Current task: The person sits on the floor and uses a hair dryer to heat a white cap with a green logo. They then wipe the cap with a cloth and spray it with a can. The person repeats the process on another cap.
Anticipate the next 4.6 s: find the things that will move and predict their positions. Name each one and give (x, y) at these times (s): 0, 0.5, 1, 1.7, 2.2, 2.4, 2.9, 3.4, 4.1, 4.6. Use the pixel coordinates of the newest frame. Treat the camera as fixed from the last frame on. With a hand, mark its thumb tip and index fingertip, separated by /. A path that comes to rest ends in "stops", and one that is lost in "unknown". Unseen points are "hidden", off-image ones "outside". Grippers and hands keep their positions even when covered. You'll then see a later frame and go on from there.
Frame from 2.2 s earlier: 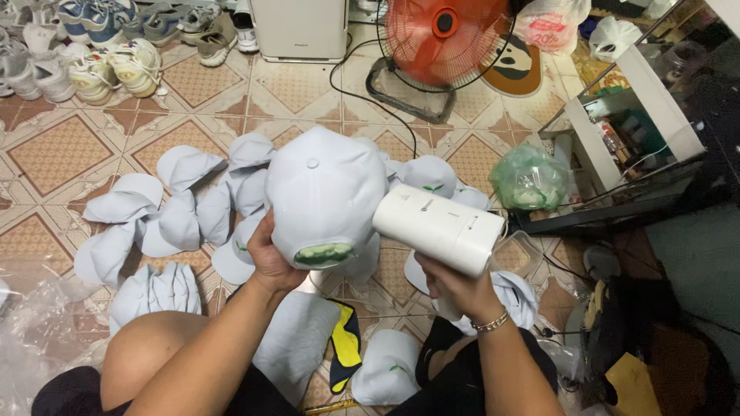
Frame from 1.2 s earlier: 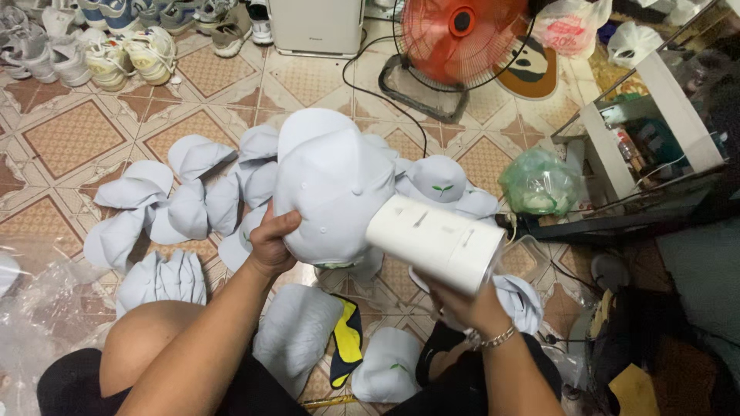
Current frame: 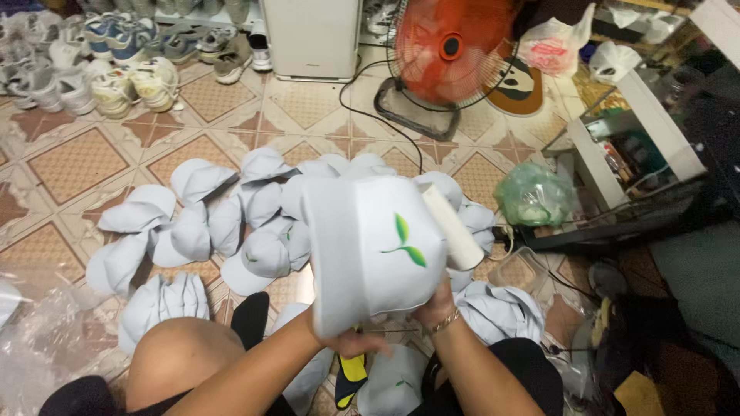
white cap with green sprout logo: (372, 252) (371, 274) (328, 221) (331, 224) (334, 224) (335, 228) (307, 226) (291, 238) (317, 246) (420, 407)
white handheld steamer (dryer): (451, 229) (466, 214) (437, 221) (407, 240) (422, 237) (397, 247) (424, 225) (388, 312) stops
watermelon plush toy: hidden hidden hidden hidden hidden (309, 214) hidden hidden hidden (274, 370)
left hand: (382, 359)/(396, 291) (311, 313)/(350, 279) (310, 266)/(330, 236) (316, 274)/(336, 245) (333, 275)/(339, 269) (340, 284)/(348, 267) (301, 256)/(308, 248) (290, 241)/(306, 226) (327, 253)/(335, 250) outside
right hand: (409, 243)/(400, 244) (442, 229)/(435, 225) (412, 239)/(415, 238) (393, 271)/(393, 263) (398, 261)/(403, 253) (378, 273)/(388, 251) (422, 249)/(416, 246) (384, 319)/(400, 315) (378, 266)/(374, 247) (470, 403)/(451, 388)

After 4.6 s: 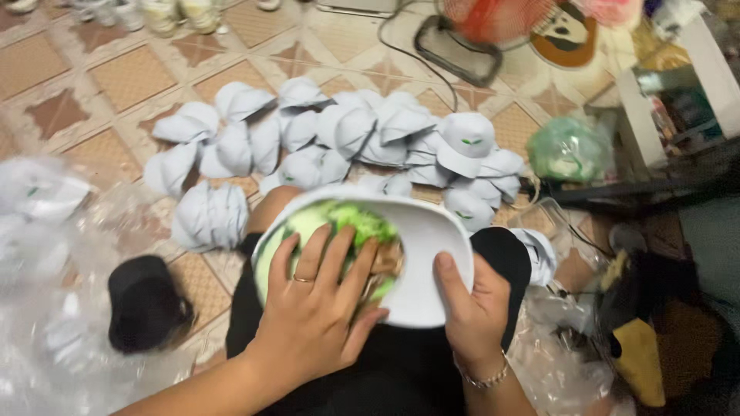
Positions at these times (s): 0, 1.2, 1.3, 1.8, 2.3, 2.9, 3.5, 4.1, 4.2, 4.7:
white cap with green sprout logo: (399, 248) (454, 229) (428, 216) (268, 201) (299, 202) (295, 207) (303, 195) (347, 269) (343, 271) (339, 263)
watermelon plush toy: (289, 248) outside stops
green cloth: (358, 222) (343, 310) (356, 314) (356, 295) (356, 295) (356, 295) (356, 295) hidden hidden hidden
brown patterned cloth: (384, 268) (330, 374) (332, 381) (367, 378) stops
brown cardboard strip: hidden hidden hidden hidden hidden hidden (432, 217) (361, 254) (346, 252) (321, 276)
left hand: (384, 310)/(372, 238) (295, 371)/(290, 300) (311, 364)/(311, 282) (299, 253)/(298, 236) (308, 252)/(305, 244) (304, 250)/(299, 243) (358, 305)/(329, 228) (337, 352)/(364, 290) (332, 342)/(354, 300) (329, 337)/(354, 304)
right hand: (442, 257)/(430, 251) (514, 281)/(515, 271) (460, 277)/(468, 264) (424, 210)/(426, 201) (393, 274)/(396, 266) (378, 279)/(386, 277) (436, 229)/(437, 206) (375, 263)/(368, 246) (361, 257)/(351, 245) (341, 284)/(335, 276)

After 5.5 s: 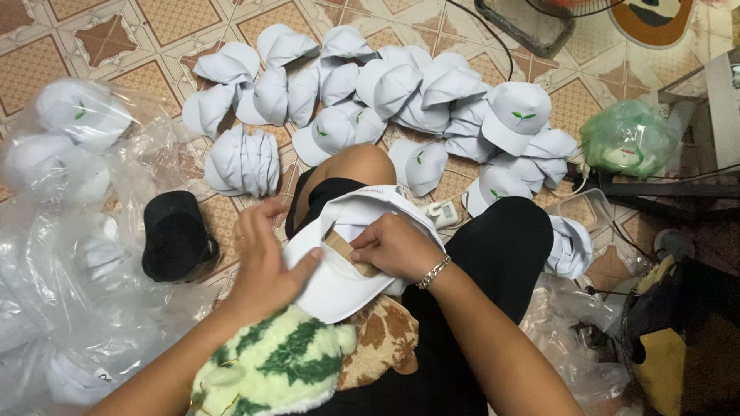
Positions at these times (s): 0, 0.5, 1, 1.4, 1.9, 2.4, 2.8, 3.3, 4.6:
white cap with green sprout logo: (358, 248) (366, 195) (355, 216) (342, 229) (342, 201) (346, 213) (330, 224) (335, 230) (361, 227)
brown cardboard strip: (350, 253) (336, 209) (338, 214) (341, 217) (343, 221) (345, 230) (342, 230) (337, 229) hidden
left hand: (325, 258)/(288, 208) (317, 233)/(306, 226) (316, 242)/(298, 228) (310, 232)/(274, 199) (314, 220)/(292, 192) (304, 211)/(270, 162) (268, 223)/(284, 184) (283, 236)/(301, 204) (335, 272)/(359, 227)
right hand: (356, 259)/(354, 248) (344, 217)/(347, 211) (335, 229)/(341, 217) (327, 247)/(320, 236) (372, 235)/(397, 213) (386, 208)/(419, 175) (399, 220)/(378, 201) (394, 230)/(368, 219) (367, 281)/(395, 249)

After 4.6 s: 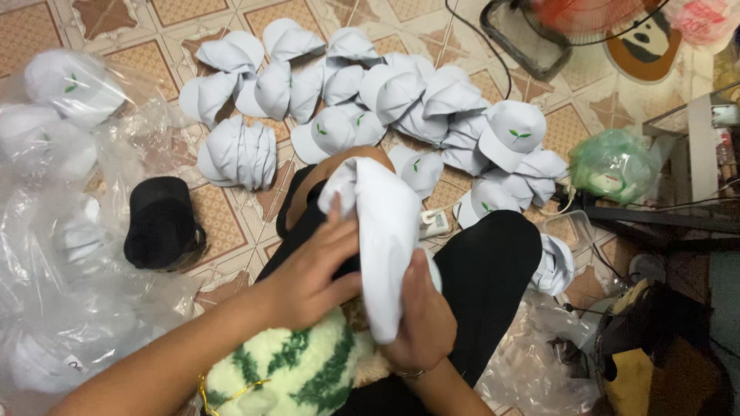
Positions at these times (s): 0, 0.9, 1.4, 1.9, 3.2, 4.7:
white cap with green sprout logo: (382, 237) (408, 300) (416, 300) (404, 238) (460, 258) (413, 226)
silver spray can: hidden hidden hidden hidden outside (527, 315)
left hand: (352, 281)/(379, 237) (349, 226)/(359, 232) (351, 212)/(384, 221) (355, 285)/(369, 255) (422, 306)/(441, 242) (363, 257)/(399, 209)
right hand: (381, 292)/(414, 263) (492, 260)/(431, 240) (496, 273)/(446, 238) (472, 254)/(430, 230) outside/(705, 408) (483, 293)/(526, 248)

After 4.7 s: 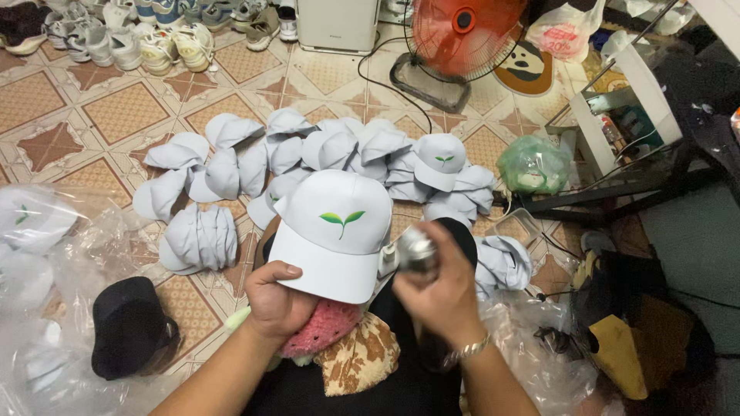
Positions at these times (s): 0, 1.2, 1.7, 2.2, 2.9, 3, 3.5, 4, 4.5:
white cap with green sprout logo: (333, 233) (339, 238) (318, 232) (319, 222) (376, 221) (394, 228) (372, 257) (348, 285) (338, 286)
brown cardboard strip: hidden hidden hidden hidden hidden (403, 228) (379, 261) (343, 289) (329, 284)
silver spray can: (419, 263) (399, 265) (527, 319) (467, 366) (460, 368) (460, 368) (460, 368) hidden hidden
left hand: (292, 270)/(320, 225) (330, 303)/(348, 254) (308, 305)/(322, 257) (270, 265)/(291, 222) (407, 343)/(389, 250) (387, 314)/(392, 262) (307, 239)/(305, 207) (298, 263)/(307, 243) (284, 244)/(268, 239)
right hand: (404, 271)/(420, 220) (388, 285)/(395, 223) (529, 294)/(586, 293) (454, 364)/(479, 358) (395, 281)/(413, 250) (405, 281)/(415, 256) (393, 306)/(402, 274) (400, 269)/(405, 257) (390, 280)/(396, 271)

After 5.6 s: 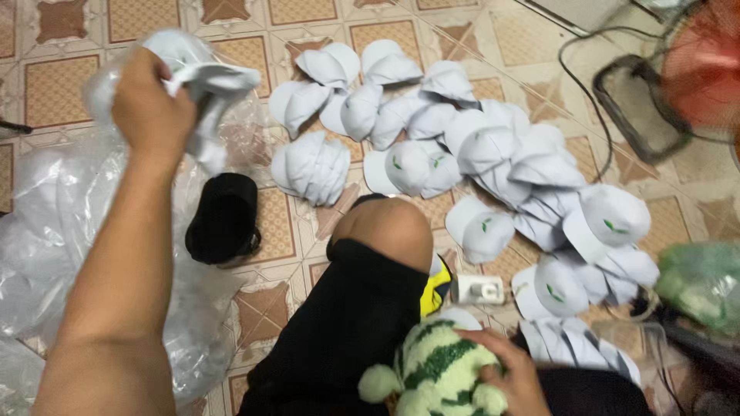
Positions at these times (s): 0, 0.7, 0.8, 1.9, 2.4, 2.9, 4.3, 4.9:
white cap with green sprout logo: (208, 106) (285, 138) (286, 135) hidden hidden hidden hidden hidden
watermelon plush toy: (442, 370) (424, 319) (424, 320) (431, 305) (307, 364) stops
white cap with green sprout logo: hidden (399, 240) (399, 240) (399, 240) (399, 240) (404, 245) (458, 237) (461, 268)
left hand: (179, 90)/(166, 79) (273, 139)/(265, 121) (278, 140)/(267, 123) (360, 147)/(358, 141) (478, 295)/(478, 286) (410, 184)/(412, 181) (465, 251)/(471, 230) (460, 264)/(455, 240)
right hand: (484, 366)/(464, 338) (439, 326)/(431, 321) (437, 326)/(430, 321) (446, 363)/(443, 282) (346, 367)/(337, 353) (369, 272)/(375, 258) (484, 267)/(485, 257) (496, 286)/(497, 274)

